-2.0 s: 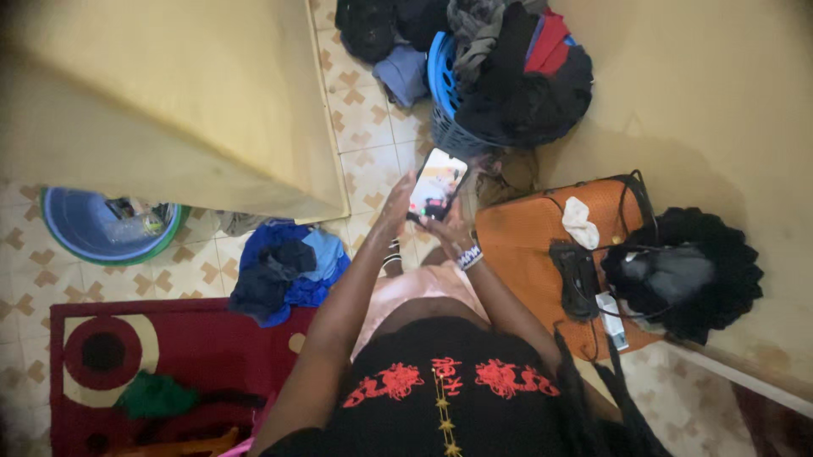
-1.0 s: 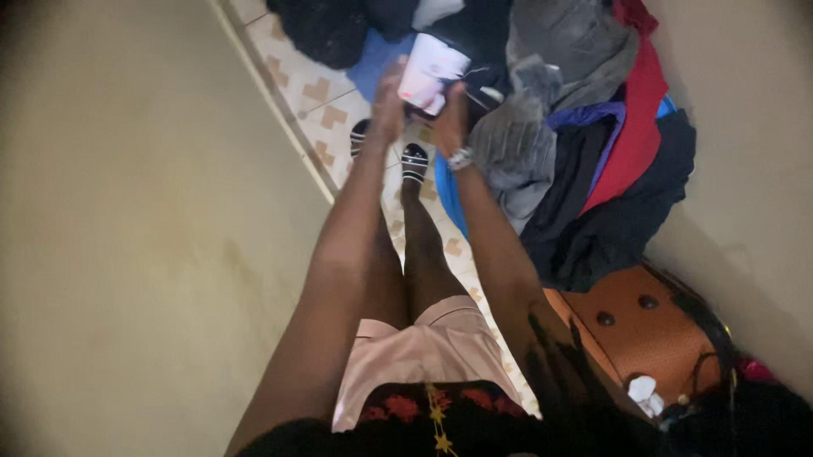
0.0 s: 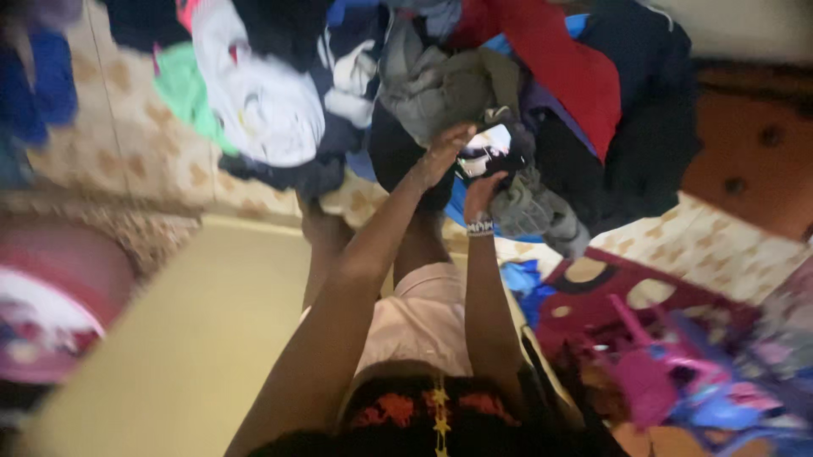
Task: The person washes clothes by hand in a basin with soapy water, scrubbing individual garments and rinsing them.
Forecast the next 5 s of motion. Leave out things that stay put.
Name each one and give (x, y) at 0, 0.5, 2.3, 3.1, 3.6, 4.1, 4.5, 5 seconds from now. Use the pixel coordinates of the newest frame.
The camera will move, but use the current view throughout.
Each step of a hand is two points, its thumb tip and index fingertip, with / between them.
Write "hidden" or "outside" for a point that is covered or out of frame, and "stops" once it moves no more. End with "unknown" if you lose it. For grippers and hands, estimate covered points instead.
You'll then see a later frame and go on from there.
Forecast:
black smartphone: (488, 151) (479, 158) hidden (465, 194) stops
left hand: (469, 137)/(480, 132) (451, 136)/(462, 127) unknown
right hand: (483, 172)/(490, 155) (443, 161)/(479, 161) unknown

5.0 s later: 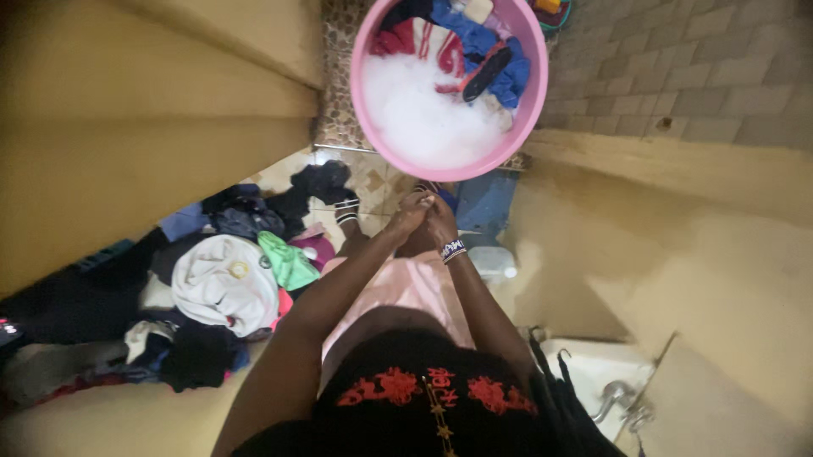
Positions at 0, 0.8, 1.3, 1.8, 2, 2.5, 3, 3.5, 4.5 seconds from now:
cream-white garment: hidden (470, 145) (424, 166) (406, 146) (383, 134) (466, 137) (439, 150) (449, 129) (470, 87)
left hand: (430, 199)/(434, 199) (413, 154)/(405, 152) (416, 155)/(420, 157) (383, 133)/(377, 129) (377, 124)/(367, 115) (427, 130)/(420, 128) (433, 137)/(436, 138) (430, 121)/(440, 115) (450, 50)/(441, 60)
right hand: (424, 201)/(422, 193) (452, 158)/(469, 146) (423, 169)/(425, 162) (464, 150)/(486, 136) (462, 161)/(474, 147) (476, 155)/(477, 151) (433, 168)/(446, 165) (486, 124)/(472, 112) (465, 96)/(479, 77)

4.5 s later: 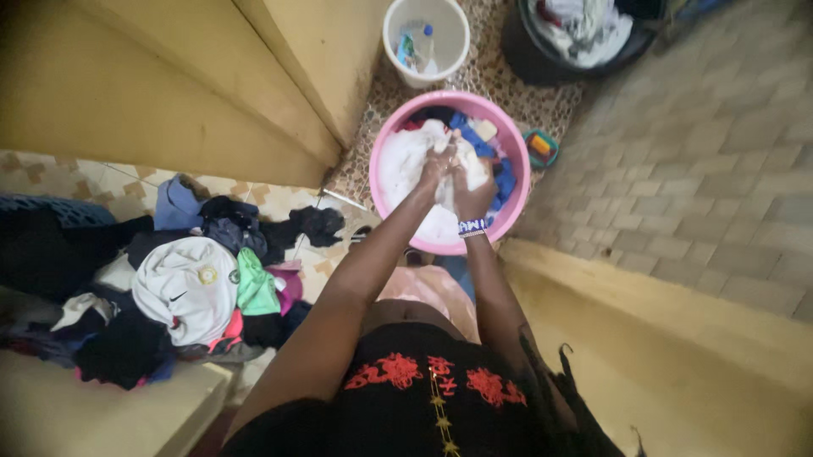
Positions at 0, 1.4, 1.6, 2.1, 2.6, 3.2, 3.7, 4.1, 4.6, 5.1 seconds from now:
cream-white garment: (462, 165) (447, 143) (447, 142) (451, 144) (450, 156) (463, 156) (478, 162) (465, 154) (451, 174) (457, 164)
left hand: (455, 136)/(448, 144) (436, 165)/(430, 147) (423, 146)/(415, 135) (381, 129)/(379, 120) (419, 129)/(414, 121) (463, 112)/(468, 113) (480, 140)/(485, 152) (440, 132)/(442, 133) (446, 154)/(465, 157) (474, 170)/(477, 172)
right hand: (457, 166)/(470, 158) (467, 121)/(458, 122) (474, 124)/(465, 124) (531, 105)/(518, 112) (495, 164)/(498, 149) (463, 162)/(475, 146) (491, 132)/(500, 136) (490, 153)/(495, 142) (452, 187)/(459, 185) (473, 177)/(474, 161)

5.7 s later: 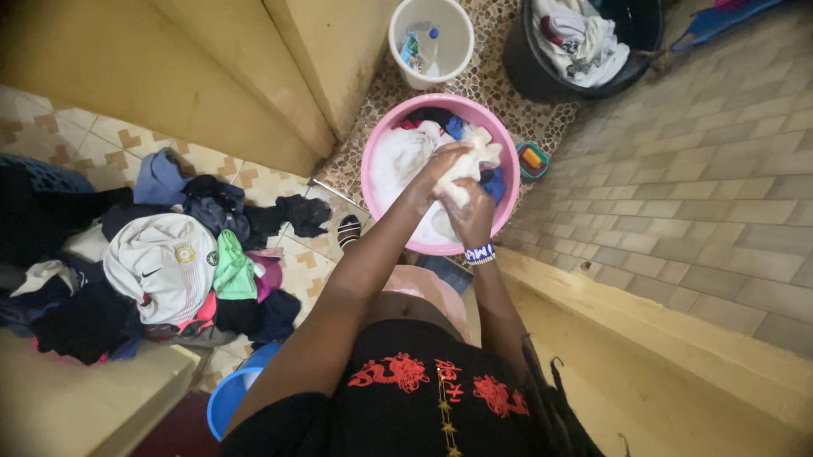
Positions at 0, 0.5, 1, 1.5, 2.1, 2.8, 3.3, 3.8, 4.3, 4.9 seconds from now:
cream-white garment: (466, 165) (467, 170) (458, 150) (454, 176) (446, 182) (408, 168) (405, 174) (422, 174) (422, 184) (408, 195)
left hand: (470, 146)/(475, 147) (462, 146)/(467, 149) (454, 150)/(457, 129) (452, 174)/(452, 143) (432, 164)/(440, 163) (397, 162)/(401, 157) (386, 155)/(389, 154) (386, 160)/(390, 159) (387, 179)/(389, 179) (399, 207)/(403, 202)
right hand: (442, 192)/(455, 185) (479, 151)/(482, 144) (449, 184)/(469, 161) (468, 178)/(473, 171) (461, 177)/(467, 172) (416, 169)/(418, 156) (413, 181)/(411, 168) (457, 191)/(459, 184) (447, 214)/(456, 214) (414, 211)/(422, 207)

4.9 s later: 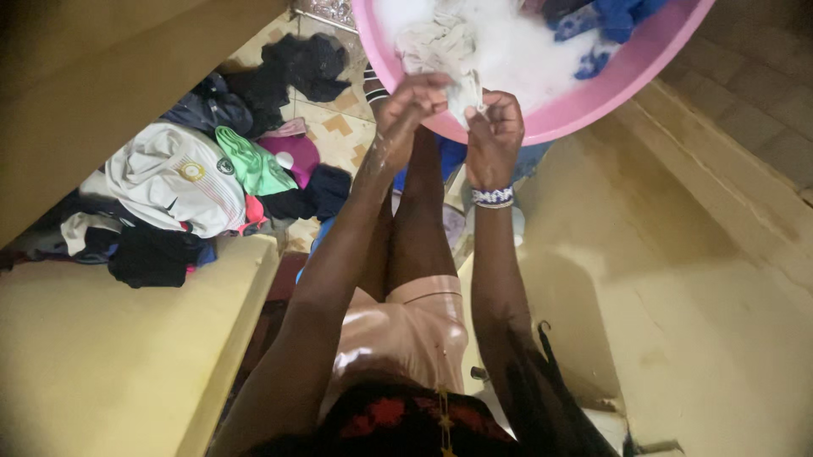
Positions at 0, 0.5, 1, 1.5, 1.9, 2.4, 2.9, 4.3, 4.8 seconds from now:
cream-white garment: (451, 70) (450, 67) (440, 71) (434, 84) (432, 83) (425, 90) (426, 96) (418, 87) (426, 80)
left hand: (435, 103)/(443, 86) (449, 78)/(447, 74) (441, 99)/(432, 81) (434, 113)/(419, 96) (436, 118)/(425, 92) (426, 117)/(421, 85) (427, 120)/(422, 89) (412, 95)/(403, 68) (422, 85)/(415, 66)
right hand: (467, 109)/(483, 97) (491, 94)/(506, 88) (466, 106)/(470, 95) (485, 109)/(486, 105) (451, 114)/(446, 100) (444, 115)/(446, 93) (437, 119)/(442, 93) (438, 118)/(435, 83) (437, 109)/(444, 78)

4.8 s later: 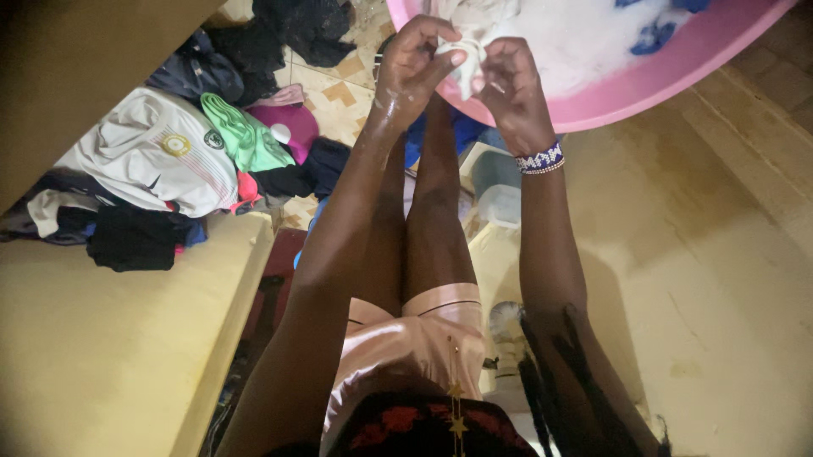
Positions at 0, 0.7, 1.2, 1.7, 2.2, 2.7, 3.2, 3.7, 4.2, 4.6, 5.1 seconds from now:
cream-white garment: (466, 53) (479, 30) (440, 19) (484, 14) (512, 11) (518, 7) (484, 66) (461, 26) (500, 8) (514, 22) (530, 37)
black scrub brush with red bristles: hidden hidden (529, 17) (556, 6) (550, 48) (494, 88) (527, 58) (511, 19) (489, 96) (469, 53) hidden
left hand: (462, 59)/(455, 34) (496, 43)/(485, 10) (487, 15)/(488, 3) (466, 12)/(464, 1) outside (516, 7)/outside (510, 34)/(490, 12) outside outside outside (502, 61)/(504, 48)
right hand: (476, 90)/(489, 52) (568, 11)/outside (516, 39)/(556, 10) (532, 35)/(560, 2) (532, 55)/(552, 26) (508, 85)/(534, 49) (535, 55)/(549, 22) (527, 29)/outside (511, 62)/(534, 17) (514, 39)/(524, 1) (551, 24)/(547, 23)

